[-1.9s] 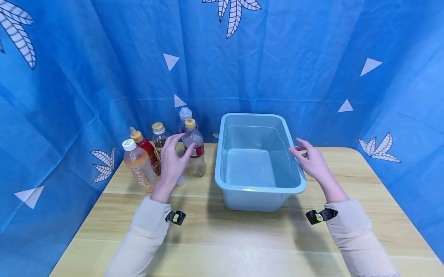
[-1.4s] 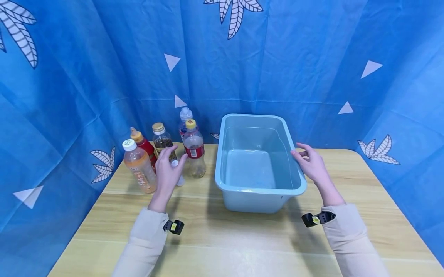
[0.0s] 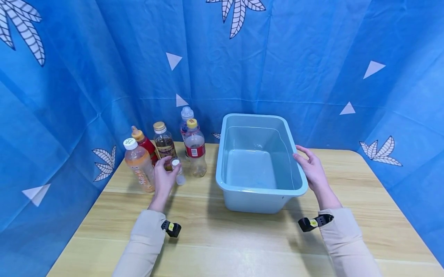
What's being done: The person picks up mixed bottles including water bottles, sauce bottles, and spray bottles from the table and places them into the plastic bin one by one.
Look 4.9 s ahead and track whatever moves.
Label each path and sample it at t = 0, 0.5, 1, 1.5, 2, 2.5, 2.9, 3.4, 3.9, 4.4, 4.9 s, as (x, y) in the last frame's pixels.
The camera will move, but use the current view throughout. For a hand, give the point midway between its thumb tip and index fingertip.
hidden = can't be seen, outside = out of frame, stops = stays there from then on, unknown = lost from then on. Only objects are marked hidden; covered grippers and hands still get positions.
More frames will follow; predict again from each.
small clear bottle with white cap: (178, 172) (179, 172) (178, 173) (178, 175) (182, 173) (190, 168) (205, 163) (229, 153) (247, 146) (260, 139) (268, 141)
left hand: (172, 161) (173, 161) (172, 162) (172, 163) (174, 160) (181, 153) (195, 146) (223, 137) (246, 129) (261, 123) (269, 127)

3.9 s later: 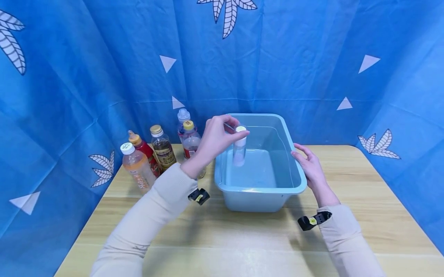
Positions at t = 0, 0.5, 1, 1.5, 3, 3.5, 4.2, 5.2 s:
small clear bottle with white cap: (240, 146) (255, 139) (263, 140) (271, 154) (276, 178) (275, 179) (273, 181) (273, 182)
left hand: (241, 129) (256, 123) (265, 126) (273, 144) (280, 170) (279, 172) stops

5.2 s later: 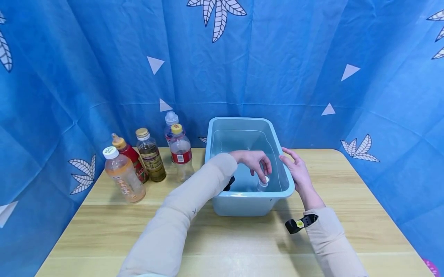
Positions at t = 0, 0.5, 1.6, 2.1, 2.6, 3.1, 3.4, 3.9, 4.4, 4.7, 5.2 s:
left hand: (267, 178) (269, 168) (259, 126) (245, 124) (227, 137) (202, 140) (188, 139) (173, 135) (172, 131) (174, 130) (174, 128)

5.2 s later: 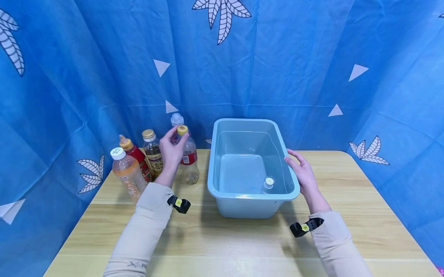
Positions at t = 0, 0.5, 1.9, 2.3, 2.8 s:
clear bottle with red label and yellow cap: (188, 155) (190, 154) (191, 135) (192, 121) (203, 109)
left hand: (180, 129) (181, 128) (184, 98) (188, 82) (201, 67)

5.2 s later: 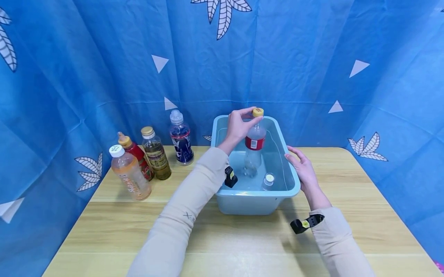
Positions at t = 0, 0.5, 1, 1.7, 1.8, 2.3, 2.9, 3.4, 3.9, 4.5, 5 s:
clear bottle with red label and yellow cap: (255, 142) (259, 148) (261, 151) (263, 154) stops
left hand: (256, 111) (261, 119) (265, 124) (267, 128) (268, 128) (269, 129) (266, 121) (259, 112) (251, 110) (231, 121) (209, 136)

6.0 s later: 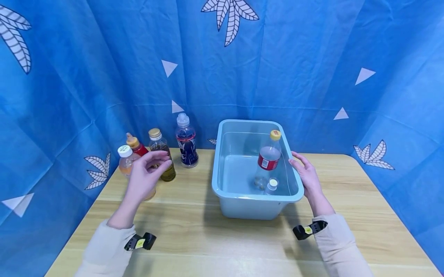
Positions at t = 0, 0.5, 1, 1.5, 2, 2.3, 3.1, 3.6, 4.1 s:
orange drink bottle with white cap: (132, 168) (132, 168) (132, 168) (132, 168) (138, 172) (138, 172) (151, 175) (164, 168) (178, 154)
left hand: (165, 157) (143, 163) (123, 160) (118, 156) (123, 153) (122, 153) (132, 152) (146, 146) (161, 131)

